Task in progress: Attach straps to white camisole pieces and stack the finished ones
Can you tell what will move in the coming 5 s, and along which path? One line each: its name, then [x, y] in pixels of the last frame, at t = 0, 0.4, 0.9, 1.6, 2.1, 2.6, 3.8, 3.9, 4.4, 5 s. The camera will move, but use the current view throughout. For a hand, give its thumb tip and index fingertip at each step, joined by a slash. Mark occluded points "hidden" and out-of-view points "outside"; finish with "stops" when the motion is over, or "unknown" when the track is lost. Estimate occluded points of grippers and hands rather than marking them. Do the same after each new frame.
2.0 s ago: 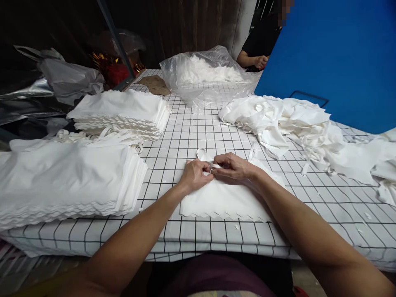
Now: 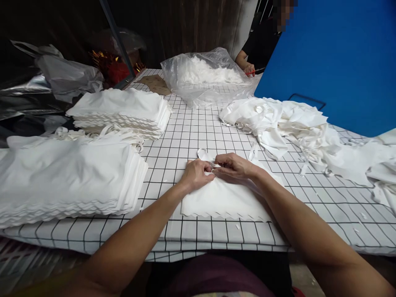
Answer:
left hand: [213, 175]/[209, 178] [213, 175]/[210, 178] [213, 175]/[209, 178] [212, 175]/[208, 178] [212, 174]/[209, 178] [210, 174]/[211, 176] [211, 175]/[210, 177] [211, 175]/[211, 177] [211, 173]/[213, 174] [216, 175]/[218, 171]
right hand: [216, 170]/[223, 171] [216, 171]/[225, 171] [216, 171]/[226, 171] [216, 171]/[224, 172] [216, 171]/[225, 171] [219, 172]/[221, 172] [217, 172]/[217, 173] [217, 173]/[217, 173] [218, 170]/[217, 178] [226, 158]/[227, 160]

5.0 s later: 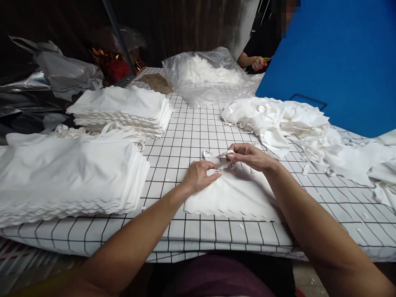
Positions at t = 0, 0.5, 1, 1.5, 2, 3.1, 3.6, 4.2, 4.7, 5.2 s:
white camisole with straps: [229, 196] [234, 193] [231, 191] [227, 188] [263, 216] stops
white camisole with straps: hidden hidden hidden hidden hidden [362, 209] [270, 179] [268, 164] [255, 180] [231, 172]
right hand: [230, 157]/[230, 159] [225, 126]/[226, 132] [207, 127]/[210, 135] [206, 131]/[210, 135] [241, 165]/[238, 151] unknown

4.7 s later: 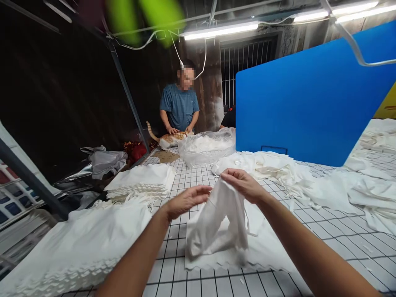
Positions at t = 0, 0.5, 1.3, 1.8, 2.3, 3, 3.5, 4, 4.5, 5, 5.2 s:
white camisole with straps: [220, 216] [207, 214] [207, 214] [208, 217] [209, 217] [209, 214] [195, 205] [208, 246] [204, 246] [203, 245] [204, 243]
left hand: [209, 197]/[213, 194] [198, 173]/[197, 176] [192, 187]/[189, 179] [194, 193]/[192, 186] [196, 192]/[193, 184] [207, 177]/[203, 184] [151, 157]/[145, 162] [177, 222]/[172, 230] [172, 219]/[168, 225] stops
right hand: [223, 174]/[224, 183] [225, 188]/[223, 202] [220, 187]/[223, 196] [220, 189]/[222, 195] [220, 189]/[220, 194] [210, 207]/[209, 205] [236, 204]/[233, 207] [235, 214]/[244, 221] [234, 226]/[235, 216] [234, 227]/[228, 211] [235, 217]/[230, 213]

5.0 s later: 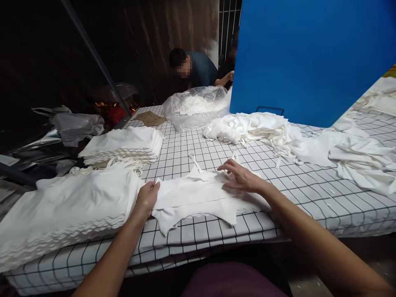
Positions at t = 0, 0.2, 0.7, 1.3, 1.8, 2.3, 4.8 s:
white camisole with straps: [194, 200] [195, 199] [198, 194] [196, 194] [200, 192] [195, 191] [215, 136]
left hand: [164, 182]/[160, 188] [164, 182]/[160, 188] [164, 183]/[160, 188] [164, 183]/[159, 189] [165, 182]/[160, 187] [187, 162]/[189, 165] [173, 138]/[174, 136]
right hand: [225, 184]/[219, 171] [226, 175]/[221, 172] [227, 158]/[226, 163] [230, 165]/[228, 168] [233, 163]/[230, 168] [196, 170]/[191, 158] [252, 127]/[257, 130]

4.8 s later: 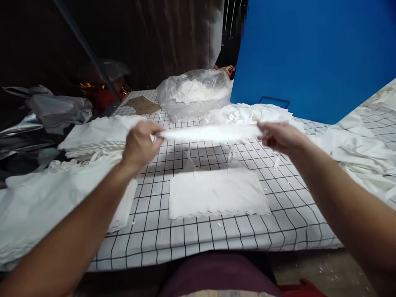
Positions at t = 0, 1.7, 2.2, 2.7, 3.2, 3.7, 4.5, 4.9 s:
white camisole with straps: [210, 133] [216, 191] [217, 192] [215, 191] [213, 193] [210, 188] stops
left hand: [162, 134]/[163, 131] [164, 210]/[172, 209] [179, 197]/[188, 199] [246, 176]/[242, 164] [247, 176]/[245, 165] [246, 177]/[243, 166] [246, 176]/[246, 162] [241, 167]/[243, 153]
right hand: [253, 123]/[259, 127] [260, 201]/[276, 212] [261, 198]/[277, 207] [229, 144]/[232, 144] [229, 147]/[229, 151] [240, 164]/[247, 167] [287, 193]/[278, 199] [269, 172]/[262, 175]

